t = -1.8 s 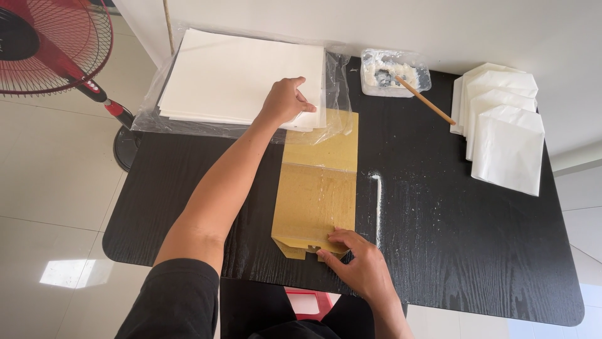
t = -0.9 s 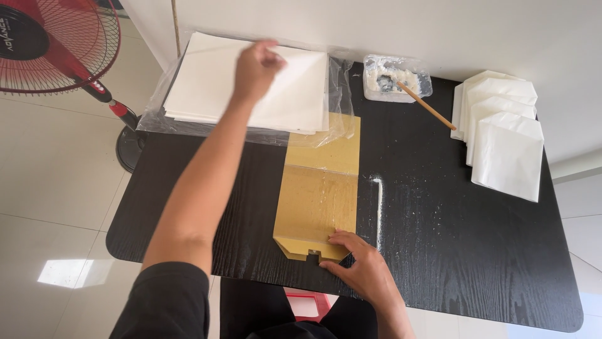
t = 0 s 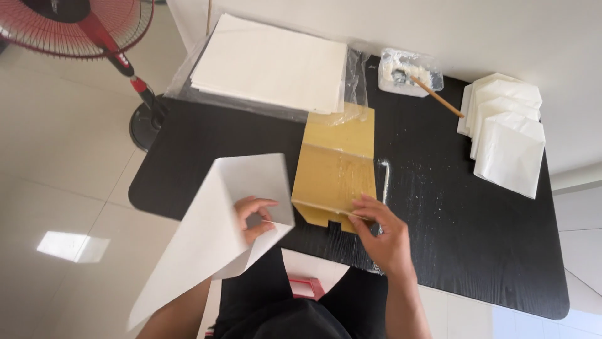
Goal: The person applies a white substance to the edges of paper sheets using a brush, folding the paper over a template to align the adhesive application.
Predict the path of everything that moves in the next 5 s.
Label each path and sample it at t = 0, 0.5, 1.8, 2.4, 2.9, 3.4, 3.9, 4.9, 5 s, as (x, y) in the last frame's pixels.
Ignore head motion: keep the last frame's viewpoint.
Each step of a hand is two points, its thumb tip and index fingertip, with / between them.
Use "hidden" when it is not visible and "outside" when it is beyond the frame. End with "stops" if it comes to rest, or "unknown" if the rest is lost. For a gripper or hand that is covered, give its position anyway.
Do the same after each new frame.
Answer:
white paper sheet: (214, 226) (255, 227) (277, 216) (283, 212) (283, 201) (284, 197) stops
yellow cardboard template: (336, 168) (343, 181) (338, 177) (338, 172) stops
left hand: (275, 224)/(278, 205) (292, 213)/(299, 205) (273, 196)/(268, 167) (276, 190)/(272, 164) (282, 183)/(277, 158) stops
right hand: (351, 218)/(352, 216) (353, 226)/(359, 225) (336, 232)/(337, 231) (333, 226)/(335, 225) (334, 227)/(337, 227) (334, 227)/(336, 228) (332, 222)/(335, 222) stops

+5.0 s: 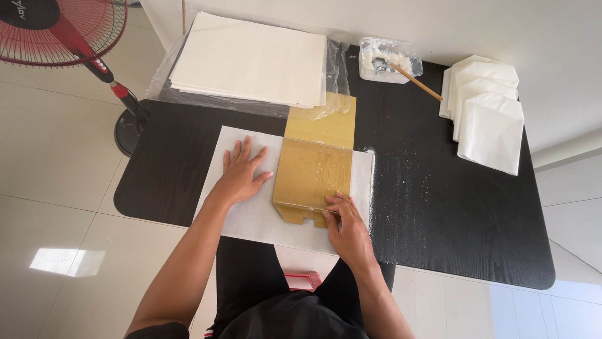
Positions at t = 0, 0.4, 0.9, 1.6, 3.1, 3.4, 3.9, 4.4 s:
white paper sheet: (273, 188) (271, 190) (272, 187) (269, 187) (318, 197) (315, 194) stops
yellow cardboard template: (317, 159) (316, 158) (316, 157) (322, 143) stops
left hand: (270, 173)/(266, 150) (271, 173)/(266, 150) (272, 172)/(266, 149) (230, 238)/(224, 187) (327, 189)/(306, 158) (324, 192)/(306, 160) (294, 245)/(293, 208) (308, 173)/(295, 143)
right hand: (325, 213)/(327, 213) (324, 212)/(326, 212) (315, 223)/(326, 215) (316, 228)/(328, 217) (325, 210)/(342, 191) (323, 211)/(336, 193) stops

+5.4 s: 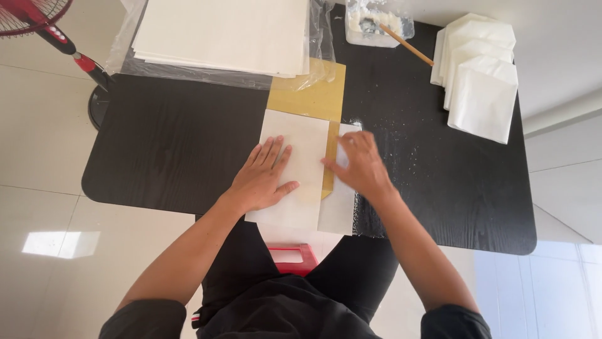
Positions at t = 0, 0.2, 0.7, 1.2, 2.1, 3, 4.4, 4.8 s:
white paper sheet: (301, 172) (301, 173) (299, 178) (294, 185) (291, 186) (293, 174) (293, 170) (294, 169)
left hand: (298, 183)/(289, 150) (298, 184)/(289, 151) (293, 192)/(284, 158) (292, 197)/(282, 163) (303, 200)/(298, 153) (315, 179)/(319, 161) (320, 205)/(315, 160) (321, 202)/(315, 158)
right hand: (325, 160)/(337, 139) (330, 147)/(349, 120) (319, 150)/(338, 118) (323, 167)/(346, 136) (320, 180)/(322, 189) (321, 193)/(328, 177) (332, 156)/(335, 145) (331, 156)/(335, 135)

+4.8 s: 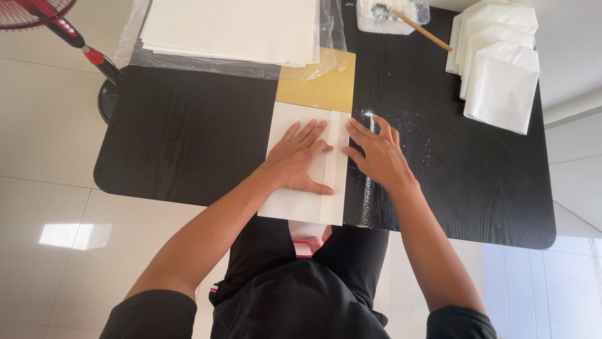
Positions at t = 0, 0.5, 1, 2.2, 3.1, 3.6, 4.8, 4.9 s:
wooden glue brush: (420, 30) (420, 30) (420, 30) (420, 30) (420, 30) (420, 30) (430, 14) (435, 1)
left hand: (336, 196)/(329, 151) (336, 197)/(329, 153) (333, 169)/(327, 136) (345, 173)/(346, 150) (347, 177)/(348, 153) (341, 181)/(350, 153) (343, 186)/(360, 142) (349, 177)/(360, 142)
right hand: (345, 149)/(349, 128) (334, 216)/(349, 161) (311, 222)/(341, 168) (358, 172)/(367, 178) (363, 181)/(364, 186) (361, 171)/(392, 157) (429, 3)/(438, 9) outside

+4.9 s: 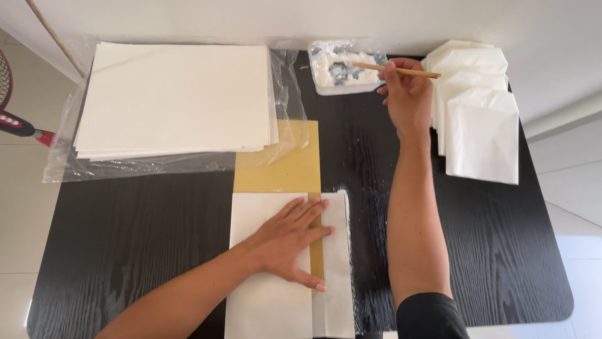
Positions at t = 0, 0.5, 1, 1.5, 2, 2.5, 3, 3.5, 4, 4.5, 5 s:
wooden glue brush: (392, 70) (395, 64) (391, 65) (420, 54) (414, 57) (419, 54) (416, 54) (415, 56) (478, 52) (459, 153) (465, 150)
right hand: (391, 63)/(387, 66) (388, 62)/(379, 64) (382, 64)/(375, 66) (414, 50)/(409, 55) (406, 52)/(399, 58) (411, 47)/(404, 55) (407, 46)/(399, 57) (406, 49)/(399, 62) (488, 37)/(461, 58) (489, 146)/(465, 146) (463, 149)/(450, 143)

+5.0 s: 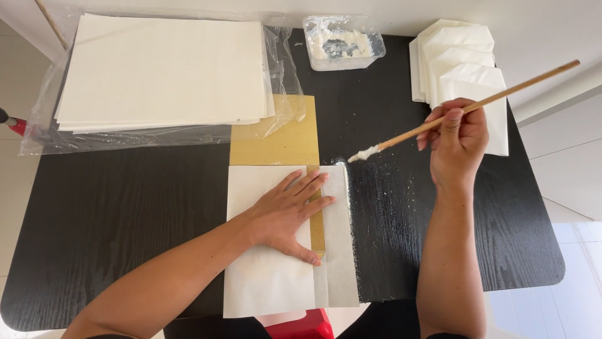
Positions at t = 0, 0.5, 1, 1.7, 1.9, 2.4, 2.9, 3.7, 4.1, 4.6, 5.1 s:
wooden glue brush: (464, 110) (425, 110) (450, 119) (422, 142) (414, 144) (458, 137) (413, 137) (418, 138) (407, 135) (419, 141) (415, 149)
right hand: (462, 109)/(448, 106) (403, 120)/(399, 122) (420, 124)/(421, 126) (383, 146)/(379, 153) (381, 150)/(369, 158) (417, 141)/(396, 152) (380, 146)/(376, 168) (397, 139)/(388, 167) (378, 138)/(375, 161) (376, 138)/(371, 150) (371, 159)/(367, 168)

